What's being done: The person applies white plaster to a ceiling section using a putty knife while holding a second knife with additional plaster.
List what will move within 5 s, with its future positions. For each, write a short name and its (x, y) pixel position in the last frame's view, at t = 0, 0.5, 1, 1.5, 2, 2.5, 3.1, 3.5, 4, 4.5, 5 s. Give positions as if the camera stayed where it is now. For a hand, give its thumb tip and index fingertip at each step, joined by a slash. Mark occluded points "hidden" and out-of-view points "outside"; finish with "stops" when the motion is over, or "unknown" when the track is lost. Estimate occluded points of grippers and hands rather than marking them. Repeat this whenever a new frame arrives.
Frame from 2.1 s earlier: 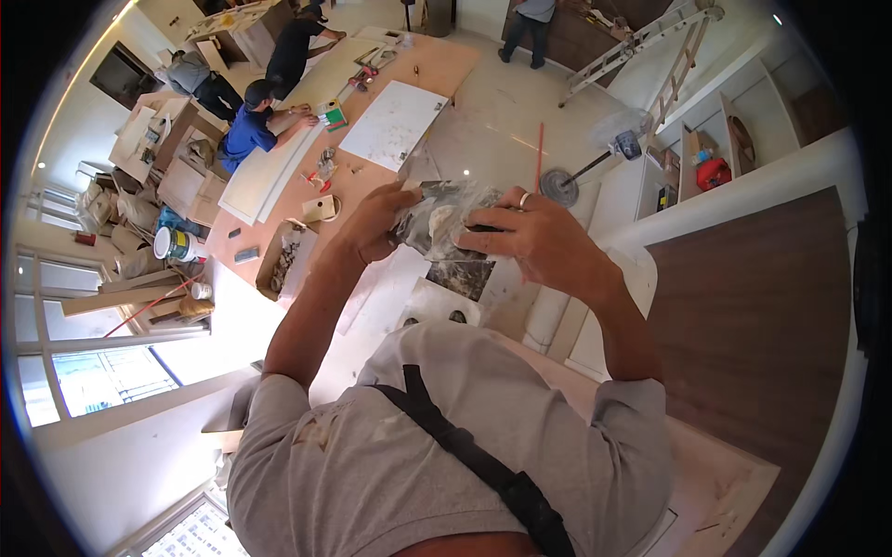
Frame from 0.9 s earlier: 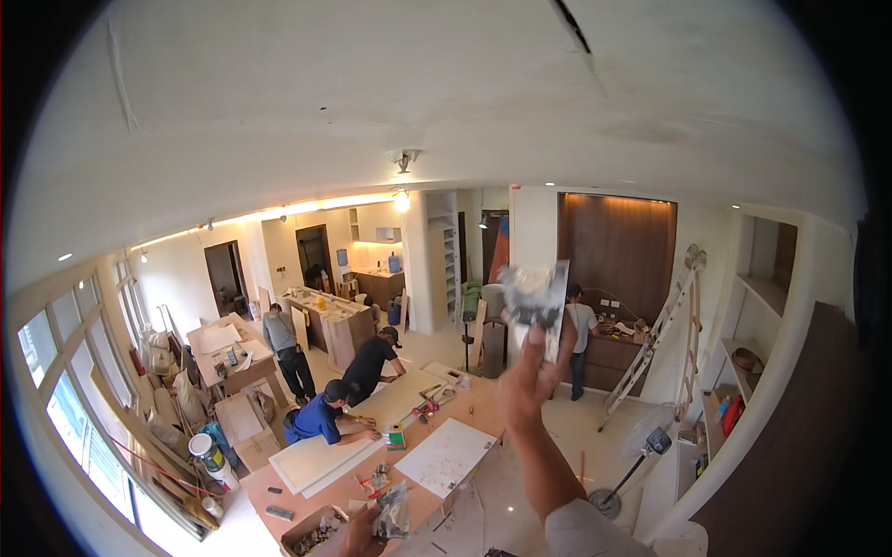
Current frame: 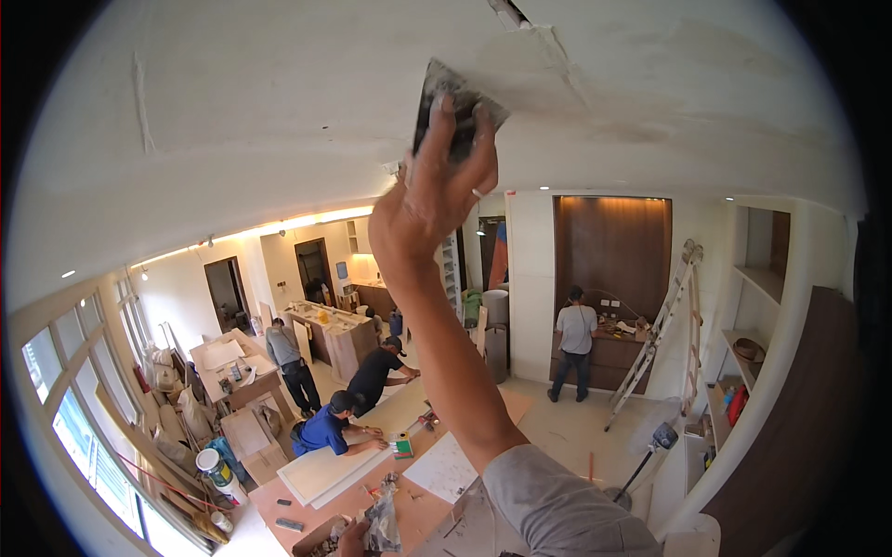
dark plaster-smeared putty knife: (457, 111) (515, 86) (542, 96) (529, 99) (563, 130) (595, 258) (486, 493) (507, 481) (480, 495) (548, 348) (525, 42)
wide putty knife with plaster lump: (381, 526) (397, 523) (399, 528) (409, 529) (438, 526) (452, 517) (463, 482) (459, 494) (462, 498) (444, 495) (430, 492)
left hand: (358, 519)/(375, 514) (379, 517)/(388, 505) (381, 521)/(392, 513) (390, 522)/(403, 516) (426, 514)/(442, 507) (440, 507)/(456, 494) (439, 480)/(439, 471) (441, 479)/(448, 476) (450, 481)/(457, 477) (427, 490)/(432, 477) (412, 488)/(413, 477)
right hand: (432, 167)/(442, 102) (485, 147)/(500, 78) (497, 149)/(522, 84) (499, 153)/(521, 90) (604, 147)/(558, 123) (626, 274)/(601, 248) (506, 509)/(491, 486) (521, 492)/(510, 483) (497, 519)/(483, 510) (562, 406)/(560, 359) (438, 121)/(521, 49)

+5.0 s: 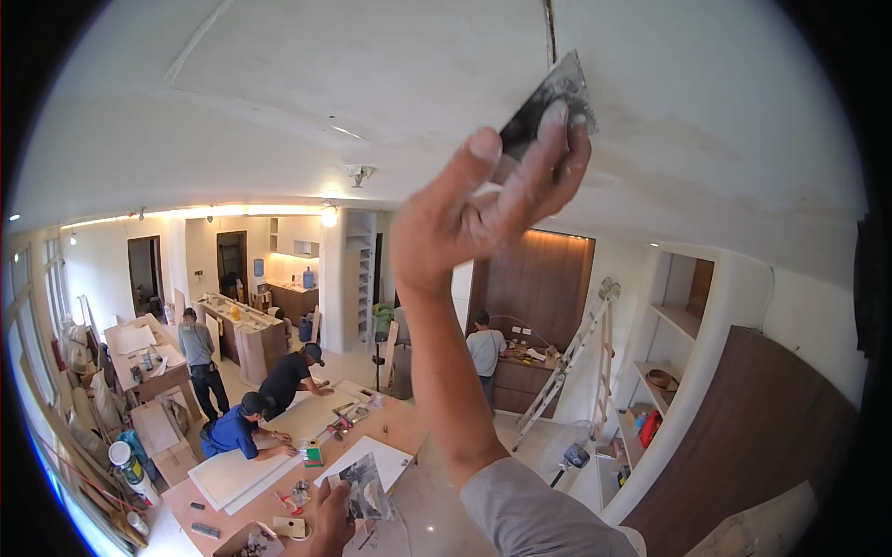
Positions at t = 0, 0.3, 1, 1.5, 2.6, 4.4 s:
dark plaster-smeared putty knife: (555, 106) (474, 108) (551, 63) (535, 66) (479, 26) (442, 78)
wide putty knife with plaster lump: (362, 489) (356, 493) (364, 497) (365, 501) (383, 501) (383, 505)
left hand: (344, 484)/(345, 474) (337, 491)/(338, 480) (346, 493)/(345, 478) (348, 495)/(349, 483) (364, 494)/(368, 483) (365, 498)/(369, 487)
right hand: (480, 138)/(548, 108) (427, 144)/(470, 104) (457, 95)/(527, 55) (468, 103)/(536, 66) (400, 55)/(459, 11) (406, 118)/(453, 72)

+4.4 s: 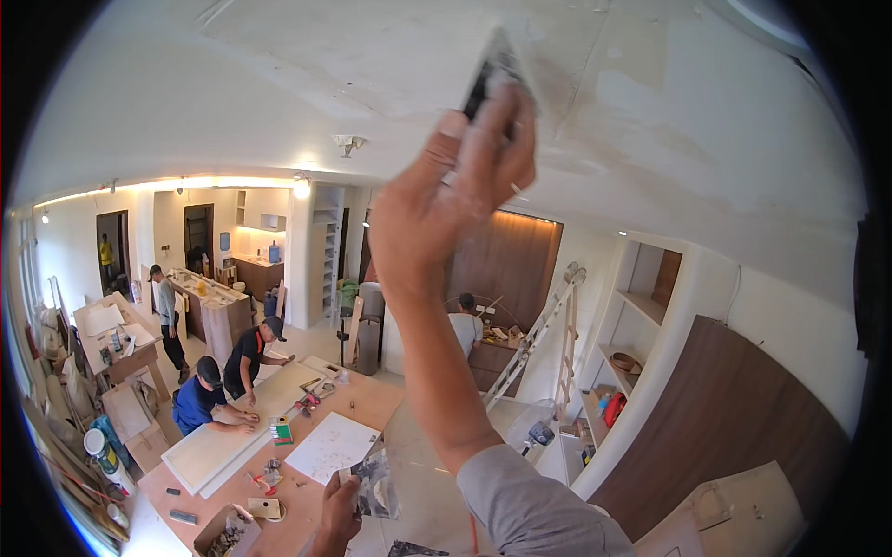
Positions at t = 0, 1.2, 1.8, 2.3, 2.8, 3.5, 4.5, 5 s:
dark plaster-smeared putty knife: (496, 81) (570, 168) (431, 466) (460, 443) (414, 451) (376, 145) (302, 117) (302, 138)
wide putty knife with plaster lump: (374, 486) (377, 485) (394, 464) (395, 457) (355, 463) (280, 516) (266, 534) (262, 541)
left hand: (356, 480)/(358, 468) (358, 480)/(362, 463) (380, 464)/(383, 452) (374, 440)/(378, 433) (326, 473)/(335, 452) (261, 511)/(261, 498) (247, 534)/(242, 519) (245, 541)/(242, 527)
right hand: (456, 115)/(506, 77) (528, 210)/(561, 172) (431, 497)/(422, 478) (477, 462)/(463, 450) (434, 478)/(419, 472) (326, 172)/(362, 146) (262, 145)/(293, 113) (266, 152)/(287, 131)

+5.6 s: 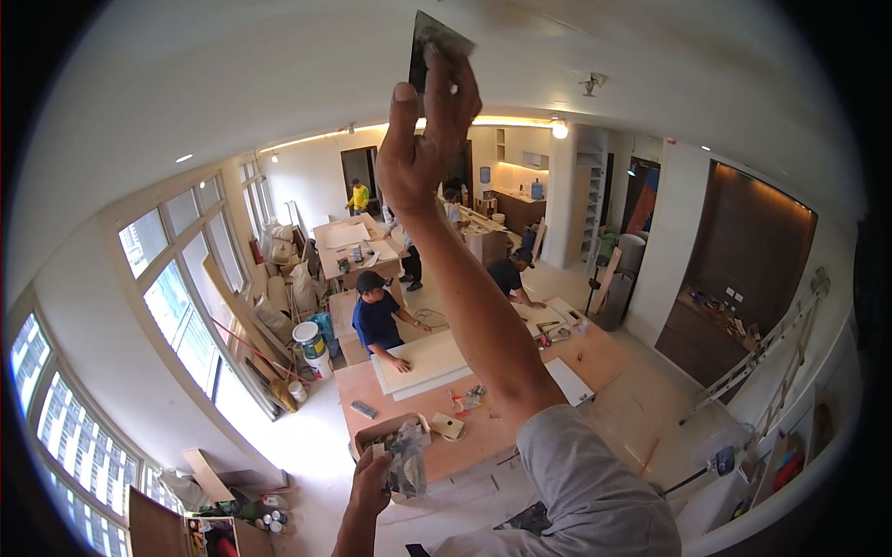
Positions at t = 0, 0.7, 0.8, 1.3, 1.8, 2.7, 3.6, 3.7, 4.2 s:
dark plaster-smeared putty knife: (438, 49) (456, 69) (450, 49) (396, 61) (424, 302) (589, 424) (559, 425) (556, 430) (599, 352)
wide putty knife with plaster lump: (404, 461) (386, 468) (393, 468) (396, 463) (413, 441) (506, 396) (515, 418) (510, 415) (491, 411)
left hand: (387, 456)/(393, 443) (369, 466)/(375, 453) (375, 464)/(380, 450) (379, 461)/(385, 448) (390, 438)/(397, 428) (489, 400)/(488, 378) (503, 396)/(496, 377) (501, 394)/(502, 379) (474, 409)/(480, 391)
right hand: (402, 85)/(426, 47) (465, 72)/(482, 52) (467, 45)/(483, 26) (350, 111)/(371, 69) (440, 336)/(433, 300) (591, 449)/(590, 430) (564, 457)/(548, 447) (565, 459)/(549, 449) (621, 385)/(613, 354)

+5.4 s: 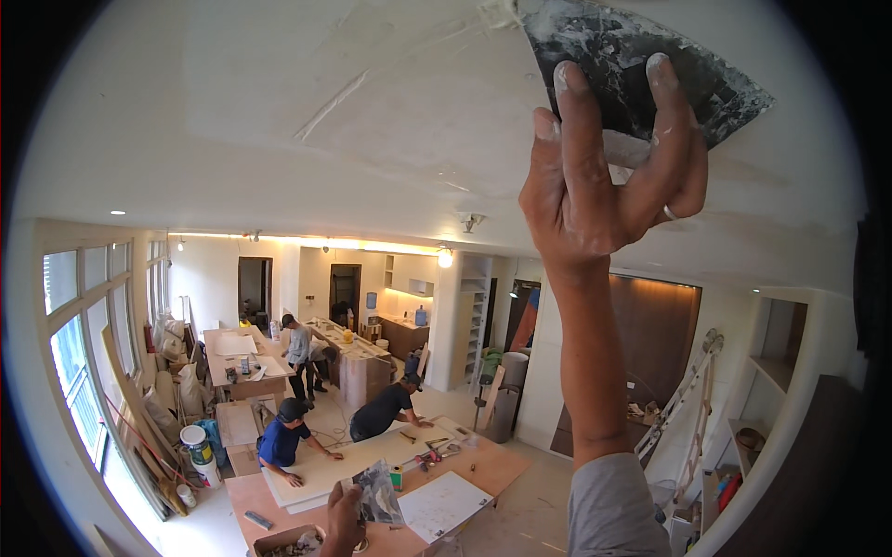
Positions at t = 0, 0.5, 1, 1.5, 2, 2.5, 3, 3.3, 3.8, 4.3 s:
dark plaster-smeared putty knife: (634, 77) (627, 55) (583, 112) (580, 50) (543, 113) (554, 36) (557, 87) (506, 41) (525, 36) (527, 41)
wide putty knife with plaster lump: (376, 494) (384, 497) (390, 500) (391, 500) (400, 501) (404, 502) stops
left hand: (357, 489)/(358, 476) (363, 491)/(367, 480) (370, 494)/(375, 483) (371, 493)/(376, 482) (379, 494)/(386, 483) (384, 494)/(390, 483) stops
right hand: (539, 112)/(556, 73) (539, 81)/(541, 51) (499, 160)/(520, 118) (498, 97)/(488, 61) (471, 169)/(460, 124) (463, 95)/(452, 50) (472, 153)/(471, 100) (425, 106)/(418, 51) (437, 108)/(431, 56) (454, 106)/(441, 53)

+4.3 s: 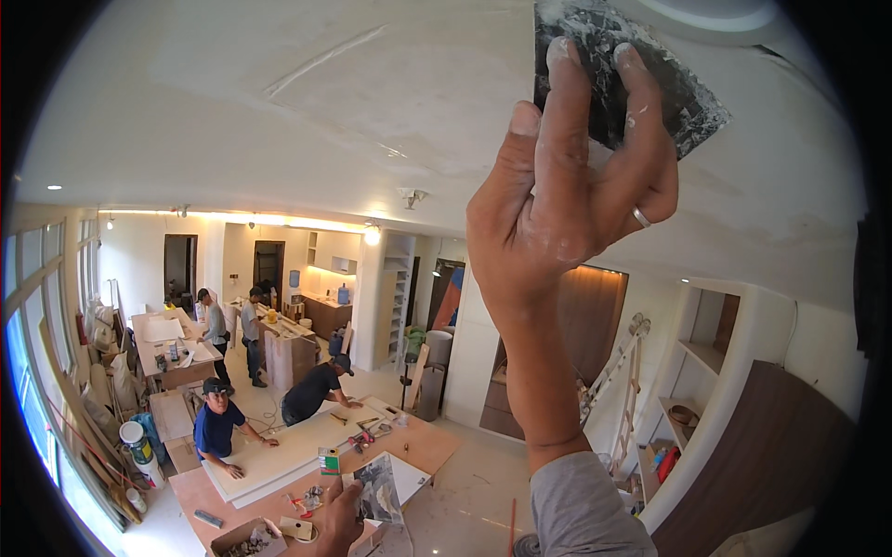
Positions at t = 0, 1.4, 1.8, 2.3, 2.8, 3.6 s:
dark plaster-smeared putty knife: (622, 77) (421, 465) (460, 491) (456, 505) (445, 505) (453, 534)
wide putty knife with plaster lump: (378, 490) (389, 472) (405, 492) (416, 508) (392, 492) (426, 500)
left hand: (358, 484)/(360, 473) (364, 475)/(357, 463) (389, 480)/(392, 476) (405, 494)/(400, 486) (380, 490)/(377, 483) (415, 487)/(423, 483)
right hand: (531, 102)/(544, 55) (433, 476)/(422, 460) (470, 504)/(460, 492) (468, 526)/(455, 520) (453, 518)/(441, 513) (463, 506)/(451, 516)

